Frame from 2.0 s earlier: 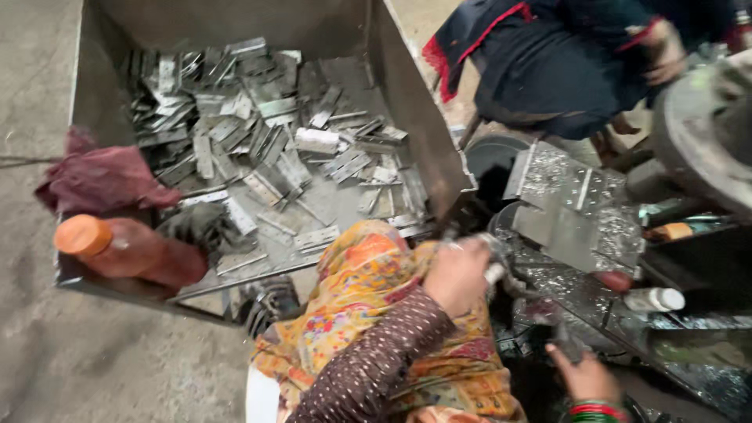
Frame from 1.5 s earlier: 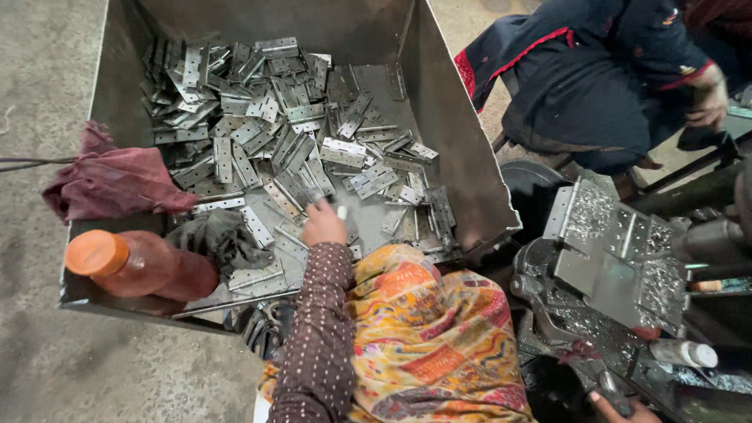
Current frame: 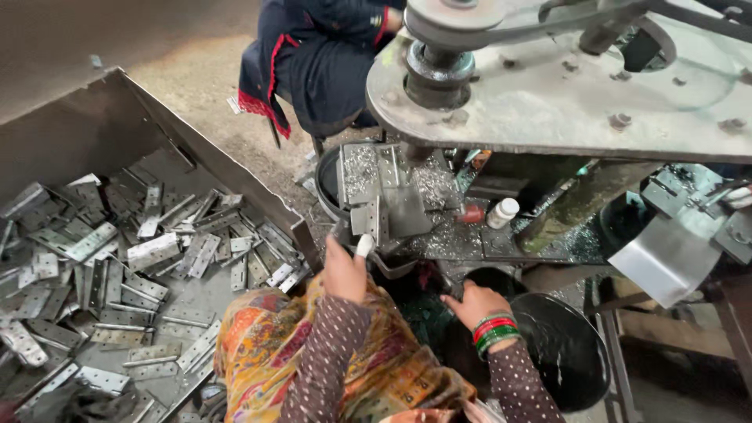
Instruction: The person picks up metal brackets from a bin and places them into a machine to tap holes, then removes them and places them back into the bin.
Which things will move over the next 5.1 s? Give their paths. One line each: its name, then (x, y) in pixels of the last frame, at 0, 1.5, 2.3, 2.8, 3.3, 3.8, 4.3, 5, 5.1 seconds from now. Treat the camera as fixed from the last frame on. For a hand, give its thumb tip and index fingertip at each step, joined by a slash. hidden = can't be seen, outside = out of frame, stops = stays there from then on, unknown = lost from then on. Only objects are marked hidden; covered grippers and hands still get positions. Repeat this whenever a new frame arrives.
machine lever handle: (444, 286) (448, 287) (453, 298) (449, 306) (451, 302) (446, 299) (438, 310) (433, 297) (433, 293)
steel hinge bracket: (394, 167) (394, 167) (394, 160) (391, 152) (388, 150) hidden hidden hidden hidden
steel hinge bracket: (374, 220) (402, 209) (396, 195) (399, 187) (395, 185) (393, 174) (392, 175) (383, 168) (382, 167)
left hand: (361, 249)/(332, 236) (414, 234)/(403, 218) (406, 221)/(402, 209) (401, 218)/(399, 211) (401, 220)/(399, 215) (398, 206)/(396, 205) (394, 207)/(391, 209) (382, 192)/(378, 190) (381, 190)/(379, 186)
right hand: (444, 298)/(469, 297) (446, 303)/(469, 299) (451, 313)/(472, 308) (441, 316)/(456, 311) (444, 315)/(466, 306) (442, 311)/(463, 298) (432, 317)/(444, 309) (432, 311)/(448, 312) (433, 309)/(450, 312)

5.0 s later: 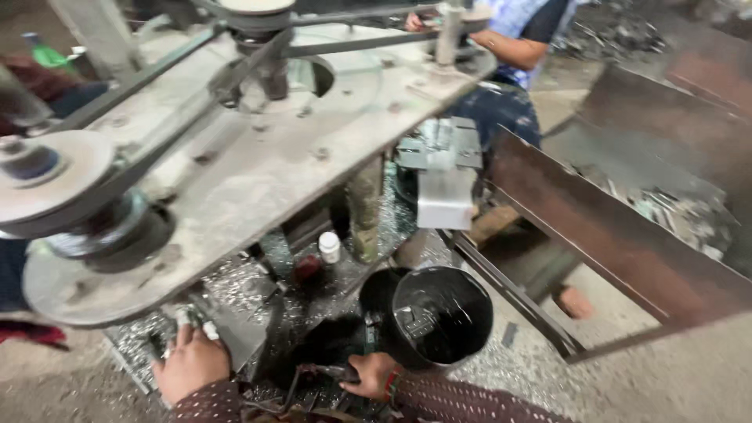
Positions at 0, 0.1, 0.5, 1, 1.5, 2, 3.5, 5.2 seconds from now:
machine lever handle: (335, 372) (331, 370) (322, 363) (314, 365) (338, 361) (356, 369) (349, 354) hidden
steel hinge bracket: hidden hidden (249, 347) (190, 349) (236, 339) (229, 330) (204, 311) (203, 305)
left hand: (204, 338)/(202, 336) (201, 337)/(200, 331) (244, 363)/(234, 361) (216, 364)/(213, 367) (267, 366)/(245, 350) (260, 349)/(244, 340) (237, 337)/(237, 336) outside
right hand: (342, 387)/(358, 371) (341, 386)/(359, 370) (332, 379)/(350, 360) (327, 378)/(342, 360) (344, 375)/(360, 354) (358, 381)/(366, 360) (355, 371)/(368, 348) unknown

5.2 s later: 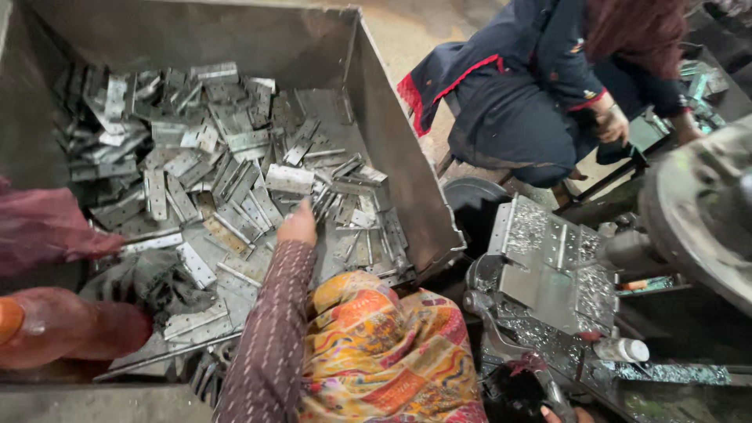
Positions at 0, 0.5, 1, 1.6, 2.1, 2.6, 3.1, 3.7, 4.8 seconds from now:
machine lever handle: hidden (526, 378) (531, 383) (532, 386) (506, 396) (509, 392) (517, 384) (519, 387) (520, 391)
steel hinge bracket: (560, 246) (560, 246) (560, 246) (560, 246) (566, 242) (566, 238) (564, 230) (566, 220) hidden
steel hinge bracket: (317, 206) (469, 286) (544, 286) (536, 279) (534, 272) (536, 269) (537, 263) (541, 251) (543, 249)
steel hinge bracket: (317, 206) (465, 284) (564, 303) (564, 303) hidden hidden hidden hidden hidden
left hand: (309, 217)/(307, 207) (436, 295)/(440, 267) (549, 344)/(533, 309) (529, 313)/(522, 300) (530, 306)/(522, 297) (530, 300)/(524, 290) (531, 295)/(525, 284) (534, 283)/(524, 279) (535, 283)/(522, 286)

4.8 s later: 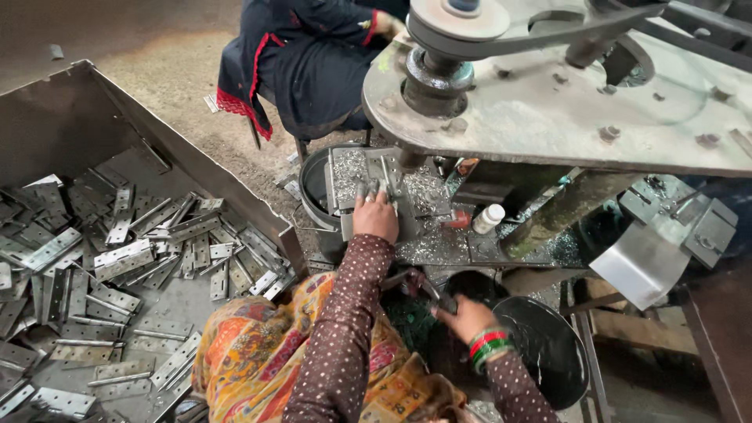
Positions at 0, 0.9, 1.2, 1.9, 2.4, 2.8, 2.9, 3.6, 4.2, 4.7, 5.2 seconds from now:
machine lever handle: (441, 298) (437, 291) (436, 290) (433, 301) (441, 305) (436, 308) (442, 302) (440, 309) (437, 306) (444, 301) (464, 285)
steel hinge bracket: hidden (390, 215) (401, 228) (391, 202) (393, 201) (391, 201) (388, 198) (387, 181) (384, 172) (390, 167) (390, 167)
left hand: (392, 208)/(388, 216) (403, 237)/(390, 223) (413, 247)/(391, 239) (393, 225)/(387, 212) (397, 234)/(392, 227) (399, 230)/(393, 225) (395, 225)/(391, 220) (389, 211)/(388, 213) (389, 210)/(388, 209) (368, 246)/(365, 240) (171, 288)/(134, 282)
right hand: (435, 310)/(453, 308) (432, 305)/(456, 300) (433, 303)/(454, 301) (429, 311)/(448, 308) (432, 316)/(451, 311) (431, 319)/(446, 312) (438, 318)/(458, 312) (433, 323)/(453, 319) (432, 321)/(454, 318) (437, 312)/(456, 307) (455, 297)/(470, 296)

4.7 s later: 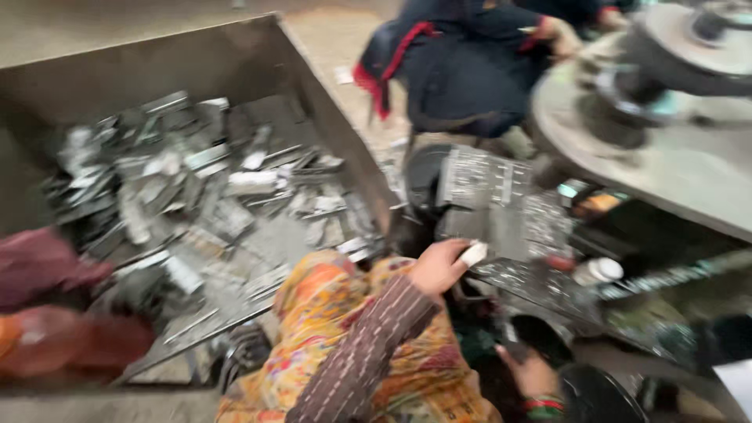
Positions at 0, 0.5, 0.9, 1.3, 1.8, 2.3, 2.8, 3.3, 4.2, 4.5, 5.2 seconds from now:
machine lever handle: (510, 341) (537, 333) (546, 336) (528, 333) (537, 328) (521, 326) (521, 331) stops
steel hinge bracket: hidden hidden (235, 208) (233, 236) (279, 219) (503, 234) (485, 233) (476, 231) (491, 242) (509, 251) (490, 233)
steel hinge bracket: hidden hidden hidden hidden (279, 219) (507, 237) (508, 239) (500, 242) (514, 258) (518, 254) (510, 244)
left hand: (463, 255)/(461, 249) (277, 229)/(254, 214) (263, 218)/(242, 209) (216, 252)/(205, 254) (254, 224)/(238, 215) (479, 270)/(488, 256) (487, 263)/(480, 238) (476, 259)/(473, 241) (503, 271)/(499, 257) (512, 270)/(509, 257) (498, 276)/(504, 258)
right hand: (500, 348)/(520, 352) (525, 341)/(540, 346) (529, 344)/(546, 340) (519, 347)/(544, 355) (525, 338)/(552, 346) (510, 338)/(538, 345) stops

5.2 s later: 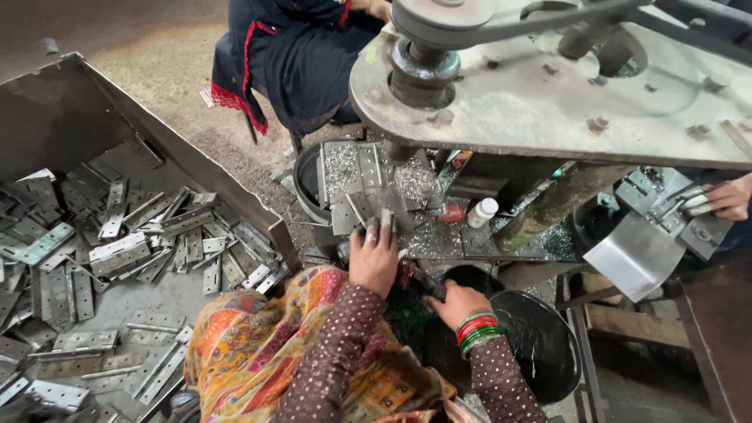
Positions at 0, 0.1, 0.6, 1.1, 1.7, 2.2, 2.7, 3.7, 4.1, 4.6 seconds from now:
machine lever handle: (430, 286) (429, 279) (434, 279) (434, 279) (434, 279) (434, 279) (434, 279) (434, 279) (434, 279) (438, 271)
steel hinge bracket: (356, 211) (362, 213) (362, 213) (362, 213) (362, 213) (362, 213) (362, 213) (362, 213) (362, 213) (368, 201)
left hand: (390, 245)/(389, 226) (392, 252)/(392, 231) (378, 282)/(392, 257) (429, 359)/(441, 319) (438, 390)/(455, 332) (413, 345)/(433, 292) (405, 330)/(447, 295) (392, 293)/(423, 281) (406, 297)/(402, 271) (390, 225)/(373, 224)
right hand: (425, 296)/(450, 291) (424, 294)/(449, 289) (444, 276)/(435, 257) (463, 317)/(455, 290) (464, 339)/(455, 308) (472, 326)/(466, 300) (474, 306)/(466, 298) (432, 298)/(438, 291) (451, 285)/(465, 253) (436, 285)/(461, 279)

